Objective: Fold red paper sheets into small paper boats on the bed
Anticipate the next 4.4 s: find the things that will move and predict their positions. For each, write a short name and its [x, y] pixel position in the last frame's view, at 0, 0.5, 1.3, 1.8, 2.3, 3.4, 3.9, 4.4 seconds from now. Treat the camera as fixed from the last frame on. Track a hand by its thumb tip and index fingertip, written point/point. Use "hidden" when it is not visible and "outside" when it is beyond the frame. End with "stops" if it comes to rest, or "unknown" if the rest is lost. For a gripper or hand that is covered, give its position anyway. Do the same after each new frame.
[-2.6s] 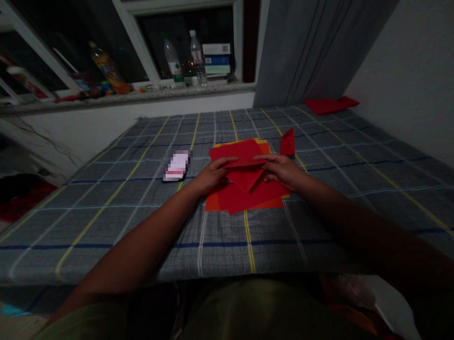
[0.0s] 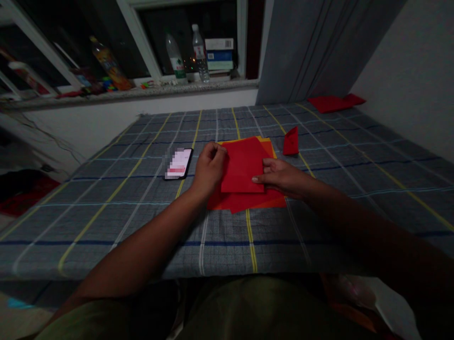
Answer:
left hand: [224, 148]/[222, 154] [234, 165]/[232, 160] [232, 164]/[232, 162] [234, 173]/[237, 168] [236, 177]/[244, 169] [245, 179]/[248, 174] [240, 187]/[242, 176] [236, 172]/[239, 169]
right hand: [249, 180]/[253, 170] [256, 171]/[263, 166] [260, 167]/[264, 164] [259, 175]/[252, 170] [248, 190]/[243, 174] [258, 174]/[254, 175] [253, 185]/[250, 174] [251, 184]/[248, 175]

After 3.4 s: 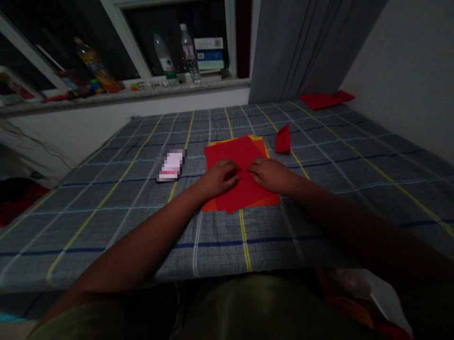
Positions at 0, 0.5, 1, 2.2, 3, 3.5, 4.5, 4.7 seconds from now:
left hand: [239, 179]/[242, 173] [234, 187]/[236, 175] [230, 172]/[233, 168] [226, 173]/[231, 170] [225, 174]/[228, 167] [221, 173]/[227, 168] [228, 174]/[241, 170] [227, 178]/[241, 174]
right hand: [252, 173]/[248, 174] [248, 184]/[244, 173] [245, 183]/[242, 174] [244, 180]/[236, 172] [238, 194]/[230, 180] [238, 194]/[230, 180] [257, 163]/[249, 164] [249, 170]/[243, 169]

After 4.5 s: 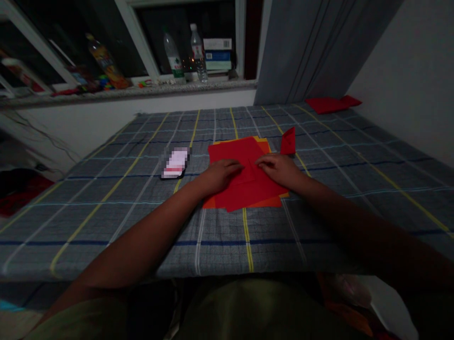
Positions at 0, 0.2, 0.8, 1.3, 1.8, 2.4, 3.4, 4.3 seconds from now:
left hand: [232, 174]/[245, 170] [231, 178]/[245, 175] [239, 182]/[245, 181] [242, 182]/[245, 183] [235, 185]/[246, 181] [221, 184]/[242, 180] [231, 182]/[241, 179] [244, 190]/[247, 186]
right hand: [262, 164]/[253, 164] [253, 170]/[247, 170] [251, 185]/[247, 181] [246, 182]/[248, 178] [246, 183]/[248, 178] [253, 187]/[247, 180] [260, 170]/[249, 167] [250, 187]/[247, 190]

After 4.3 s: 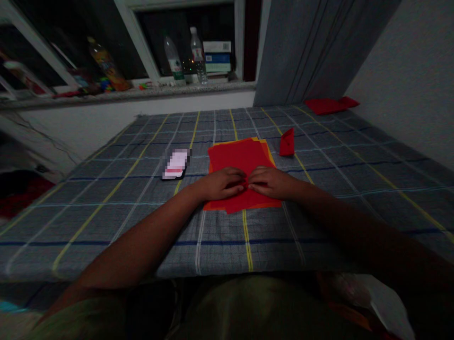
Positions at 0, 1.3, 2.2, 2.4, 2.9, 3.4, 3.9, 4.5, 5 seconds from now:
partly folded red paper sheet: [245, 180] [241, 177] [243, 178] [242, 177] [242, 179] [245, 185] [245, 185] [250, 174] [244, 169]
left hand: [243, 191]/[246, 187] [226, 178]/[226, 179] [236, 175]/[228, 178] [239, 176]/[230, 177] [238, 179]/[232, 183] [242, 179]/[242, 177] [238, 175]/[237, 155] [239, 167]/[230, 176] [232, 166]/[223, 161]
right hand: [249, 187]/[246, 191] [254, 176]/[253, 183] [253, 173]/[251, 177] [250, 174]/[248, 175] [245, 179]/[248, 179] [247, 176]/[257, 176] [248, 174]/[248, 162] [256, 161]/[265, 159] [253, 163]/[263, 168]

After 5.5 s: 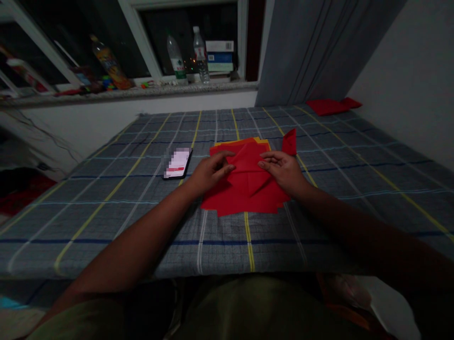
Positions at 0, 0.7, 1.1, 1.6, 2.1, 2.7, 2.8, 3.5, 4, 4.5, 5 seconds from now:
partly folded red paper sheet: [248, 172] [242, 179] [240, 180] [240, 181] [240, 180] [240, 181] [240, 180] [240, 180] [245, 182] [245, 183] [246, 165]
left hand: [234, 168]/[235, 157] [231, 165]/[232, 160] [229, 170]/[229, 171] [233, 175]/[237, 168] [230, 176]/[237, 163] [236, 175]/[237, 167] [237, 178]/[240, 172] [234, 185]/[239, 173] [230, 187]/[238, 173] [234, 185]/[241, 172] [227, 165]/[225, 163]
right hand: [255, 164]/[260, 157] [250, 175]/[243, 169] [247, 185]/[238, 179] [242, 193]/[234, 180] [240, 195]/[235, 180] [239, 196]/[236, 179] [239, 198]/[236, 179] [243, 198]/[238, 184] [258, 191]/[261, 185] [255, 180]/[256, 180] [261, 162]/[266, 169]

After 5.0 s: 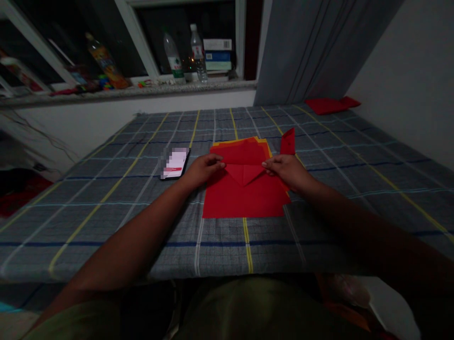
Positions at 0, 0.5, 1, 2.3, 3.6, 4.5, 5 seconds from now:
partly folded red paper sheet: [244, 165] [241, 164] [243, 170] [244, 179] [242, 179] [244, 177] [245, 176]
left hand: [225, 165]/[223, 163] [219, 163]/[218, 163] [230, 173]/[234, 174] [233, 181]/[238, 175] [237, 180]/[237, 180] [239, 178]/[240, 176] [242, 177]/[242, 176]
right hand: [259, 162]/[265, 169] [259, 160]/[263, 169] [258, 175]/[247, 166] [252, 180]/[252, 177] [252, 187]/[245, 182] [251, 182]/[247, 172] [250, 175]/[250, 175]

